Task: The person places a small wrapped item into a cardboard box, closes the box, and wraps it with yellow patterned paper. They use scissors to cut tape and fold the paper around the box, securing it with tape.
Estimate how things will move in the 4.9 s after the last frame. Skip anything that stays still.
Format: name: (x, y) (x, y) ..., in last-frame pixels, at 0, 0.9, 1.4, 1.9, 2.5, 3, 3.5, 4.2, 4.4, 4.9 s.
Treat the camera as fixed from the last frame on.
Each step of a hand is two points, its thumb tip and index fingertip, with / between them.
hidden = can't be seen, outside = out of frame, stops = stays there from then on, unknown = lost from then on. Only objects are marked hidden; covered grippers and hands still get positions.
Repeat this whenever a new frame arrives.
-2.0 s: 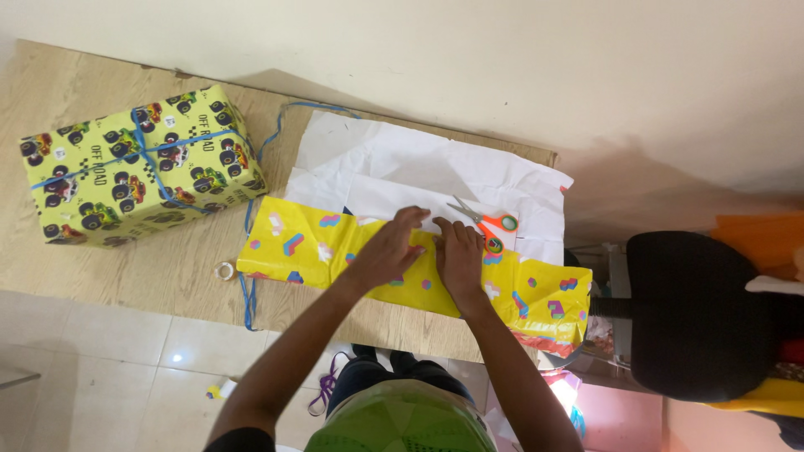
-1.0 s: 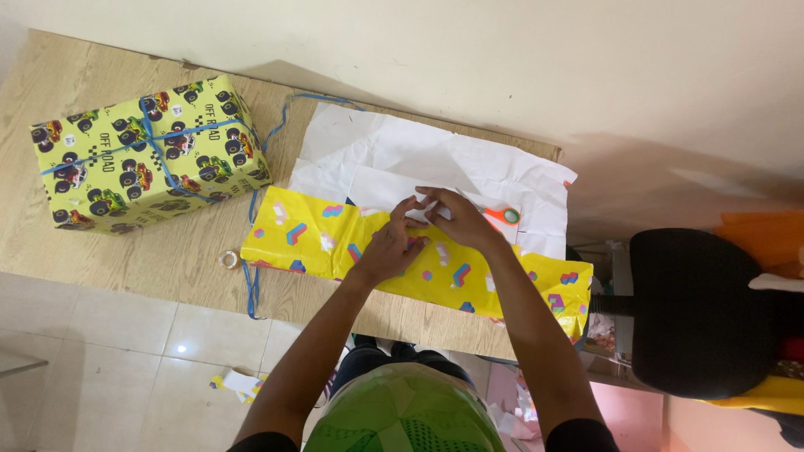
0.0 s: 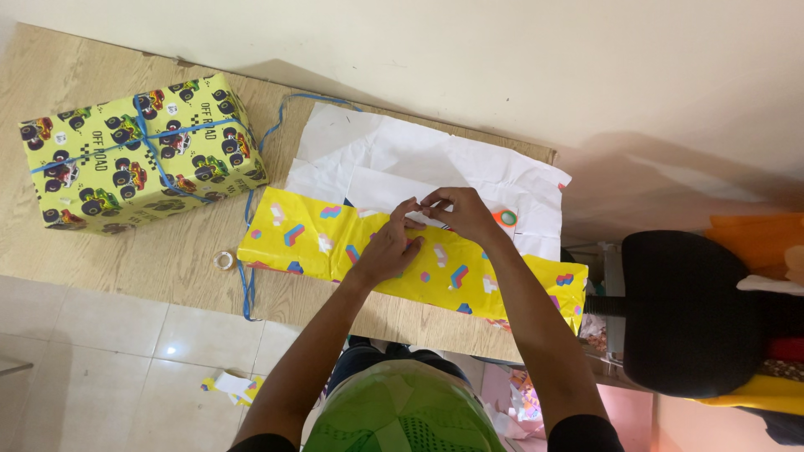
left hand: (421, 241)/(410, 201) (408, 238)/(403, 198) (402, 231)/(401, 213) (409, 242)/(415, 228) (415, 247)/(423, 229) (415, 248)/(430, 227) (416, 248)/(429, 231) (419, 248)/(429, 233) (420, 248)/(429, 234) (414, 224)/(423, 217)
right hand: (426, 213)/(424, 205) (438, 227)/(438, 225) (438, 227)/(438, 224) (438, 226)/(437, 223) (436, 226)/(437, 222) (435, 226)/(438, 222) (436, 227)/(438, 221) (434, 226)/(438, 223) (432, 223)/(442, 218) (448, 213)/(452, 203)

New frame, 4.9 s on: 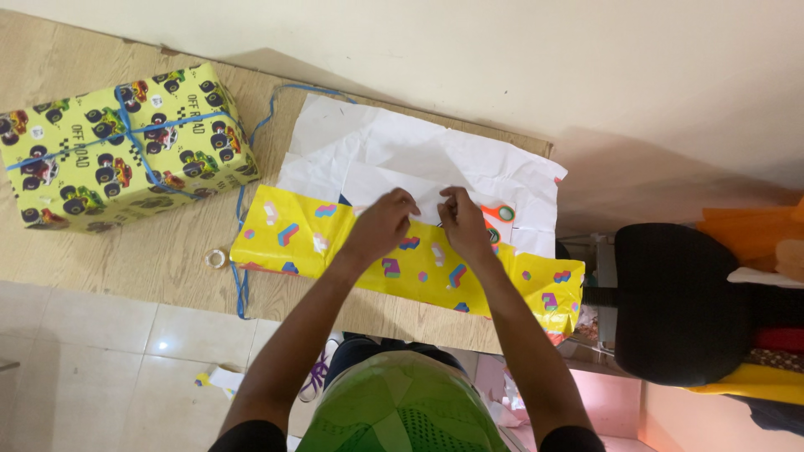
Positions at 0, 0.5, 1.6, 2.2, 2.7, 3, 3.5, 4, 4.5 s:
orange-handled scissors: (486, 216) (486, 216) (486, 216) (486, 216) (477, 211) (481, 213) (488, 217) (507, 181) (487, 158)
left hand: (406, 220)/(415, 214) (416, 131)/(418, 122) (430, 114)/(431, 116) (435, 135)/(432, 134) (427, 156)/(427, 155) (417, 183)/(423, 178) (418, 166)/(433, 151) (416, 229)/(426, 210) (421, 231)/(423, 212)
right hand: (440, 208)/(444, 198) (415, 205)/(420, 183) (408, 183)/(410, 179) (411, 197)/(409, 169) (462, 217)/(474, 195) (474, 215)/(476, 210) (484, 219)/(486, 214) (505, 186)/(507, 178) (488, 162)/(485, 160)

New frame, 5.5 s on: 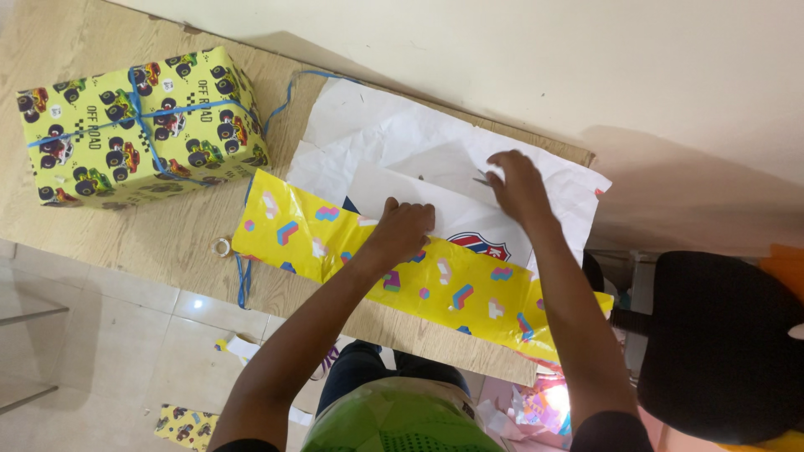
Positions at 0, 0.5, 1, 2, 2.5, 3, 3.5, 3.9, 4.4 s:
orange-handled scissors: (495, 185) (512, 201) (512, 201) (512, 201) (512, 201) (512, 201) (512, 201) (490, 208) (537, 148)
yellow patterned wrapping paper: (430, 236) (432, 235) (435, 234) (436, 245) (417, 254) (415, 263) (416, 264) (413, 254) (418, 247)
white K-Swiss shoe box: (432, 230) (432, 230) (432, 230) (435, 233) (425, 234) (421, 254) stops
left hand: (426, 240)/(427, 226) (423, 228)/(425, 226) (425, 231)/(426, 226) (426, 264)/(421, 257) (399, 310)/(397, 307) (400, 292)/(400, 289) (404, 272)/(403, 264) stops
right hand: (488, 177)/(492, 165) (448, 247)/(450, 234) (449, 245)/(452, 239) (475, 210)/(485, 185) (456, 201)/(461, 197) (452, 211)/(453, 211) (466, 202)/(463, 198) (483, 220)/(491, 201) (528, 152)/(532, 146)

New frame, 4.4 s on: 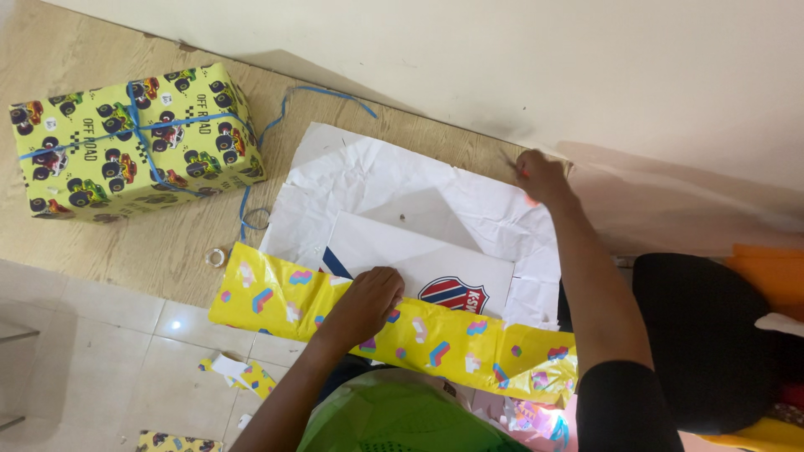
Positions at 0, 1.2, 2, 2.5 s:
yellow patterned wrapping paper: (408, 276) (406, 285) (397, 291) (402, 290)
white K-Swiss shoe box: (412, 276) (410, 286) (398, 293) (399, 305)
left hand: (393, 305)/(392, 298) (395, 308)/(394, 303) (379, 324)/(380, 317) (382, 323)/(380, 316)
right hand: (517, 177)/(520, 172) (421, 242)/(419, 243) (422, 252)/(421, 251) (455, 262)/(461, 242)

